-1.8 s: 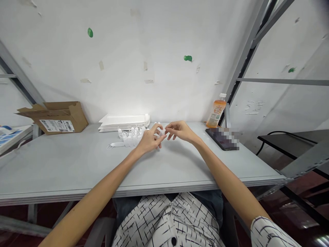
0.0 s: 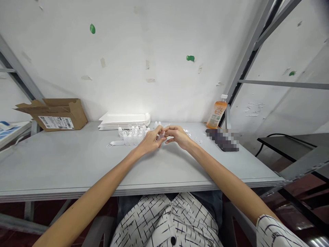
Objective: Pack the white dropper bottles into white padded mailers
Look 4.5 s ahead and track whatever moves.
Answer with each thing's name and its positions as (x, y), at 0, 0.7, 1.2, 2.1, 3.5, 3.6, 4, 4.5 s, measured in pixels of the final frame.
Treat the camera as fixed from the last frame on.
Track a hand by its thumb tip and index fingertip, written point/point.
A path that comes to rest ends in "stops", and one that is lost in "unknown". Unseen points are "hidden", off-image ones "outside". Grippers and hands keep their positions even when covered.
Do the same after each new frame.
left hand: (166, 138)/(163, 136) (165, 127)/(162, 127) (162, 128)/(159, 131) (162, 129)/(161, 134) (162, 132)/(165, 134) (162, 133)/(164, 134) (161, 130)/(162, 132) (160, 129)/(159, 133)
right hand: (165, 134)/(164, 134) (165, 129)/(166, 131) (164, 134)/(160, 132) (164, 139)/(162, 139) (163, 142)/(164, 140) (163, 142)/(163, 141) (159, 141)/(162, 139) (160, 140)/(161, 139)

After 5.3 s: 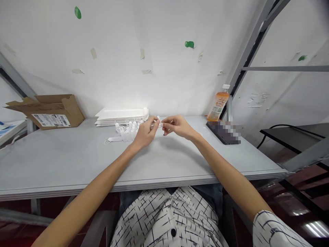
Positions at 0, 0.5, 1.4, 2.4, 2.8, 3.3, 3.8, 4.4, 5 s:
white dropper bottle: (157, 126) (158, 128) (156, 128) (156, 126) (157, 127) (157, 129) (157, 129) (162, 131) (160, 131)
small white bottle cap: hidden hidden hidden (183, 125) (183, 129) (180, 129) (175, 126) (167, 129) (166, 127)
left hand: (160, 121)/(159, 124) (159, 122)/(162, 125) (157, 120)/(158, 125) (164, 125)/(161, 124) (163, 127)/(163, 126) (164, 129)/(164, 127) (162, 130)/(162, 127) (166, 134)/(165, 130) (166, 132)/(165, 129)
right hand: (161, 126)/(162, 129) (160, 130)/(163, 133) (161, 127)/(161, 131) (192, 129)/(188, 128) (184, 131)/(184, 130) (182, 131)/(180, 129) (173, 129)/(175, 126) (168, 132)/(166, 129) (166, 129)/(166, 129)

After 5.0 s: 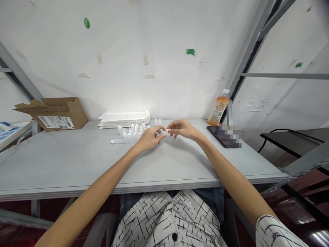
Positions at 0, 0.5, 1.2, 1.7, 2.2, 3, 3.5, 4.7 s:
left hand: (167, 135)/(166, 132) (167, 130)/(167, 129) (167, 130)/(167, 127) (165, 129)/(165, 125) (166, 133)/(166, 128) (166, 133)/(167, 130) (164, 136)/(167, 135) (165, 134)/(166, 137)
right hand: (167, 132)/(167, 132) (167, 130)/(168, 133) (166, 127)/(174, 136) (166, 130)/(166, 129) (165, 129)/(167, 134) (166, 134)/(166, 136) (165, 134)/(165, 135) (164, 131)/(169, 137)

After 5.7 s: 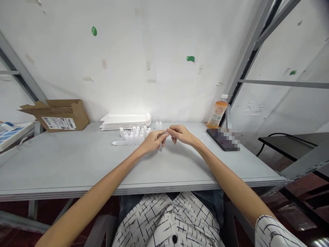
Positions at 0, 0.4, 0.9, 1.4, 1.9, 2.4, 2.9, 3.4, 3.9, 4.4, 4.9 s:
small white bottle cap: (167, 132) (168, 131) (167, 131) (165, 130) (162, 129) (164, 130) (164, 132) (167, 135) (167, 139) (167, 134) (166, 130)
left hand: (169, 135)/(166, 141) (168, 134)/(166, 140) (166, 135)/(166, 134) (165, 135)/(163, 134) (163, 132)/(163, 130) (164, 133)/(165, 130) (164, 133)/(166, 131) (166, 137)/(168, 133) (165, 140)/(168, 140) (167, 137)/(169, 134) (167, 134)/(168, 130)
right hand: (165, 130)/(172, 137) (167, 128)/(172, 134) (166, 127)/(171, 135) (172, 125)/(173, 125) (172, 126)/(171, 128) (169, 130)/(168, 130) (169, 130)/(168, 131) (169, 134)/(169, 135) (168, 140)/(168, 139) (169, 134)/(170, 135) (167, 129)/(168, 131)

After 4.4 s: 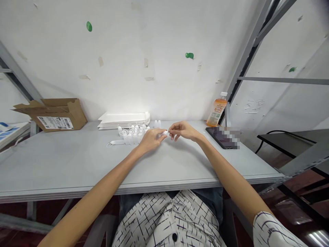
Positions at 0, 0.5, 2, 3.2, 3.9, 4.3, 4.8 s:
white dropper bottle: (163, 134) (161, 131) hidden (144, 130) stops
white dropper bottle: (159, 124) (159, 124) hidden (157, 136) (162, 136) stops
left hand: (166, 135)/(168, 132) (166, 132)/(167, 129) (126, 108)/(132, 115) (162, 131)/(161, 137) (164, 138)/(165, 135) (163, 139)/(162, 138) (164, 140)/(160, 143)
right hand: (168, 132)/(169, 134) (166, 127)/(166, 130) (157, 117)/(152, 116) (173, 127)/(174, 129) (166, 131)/(166, 134) (187, 124)/(185, 127) (198, 140)/(201, 138)

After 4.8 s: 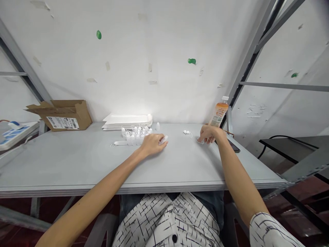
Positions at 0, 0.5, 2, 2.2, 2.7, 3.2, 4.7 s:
small translucent dropper tip: (200, 141) (182, 137) (169, 138) stops
left hand: (166, 142)/(161, 145) (167, 142)/(166, 141) (166, 142)/(168, 141) (166, 142)/(168, 140) (167, 141)/(167, 140) (165, 141)/(166, 139) (164, 137)/(169, 137)
right hand: (199, 143)/(202, 141) (180, 137)/(181, 135) (168, 140)/(168, 139) (168, 139)/(167, 138) (169, 140)/(166, 138) (167, 139)/(167, 138) (170, 140)/(172, 137)

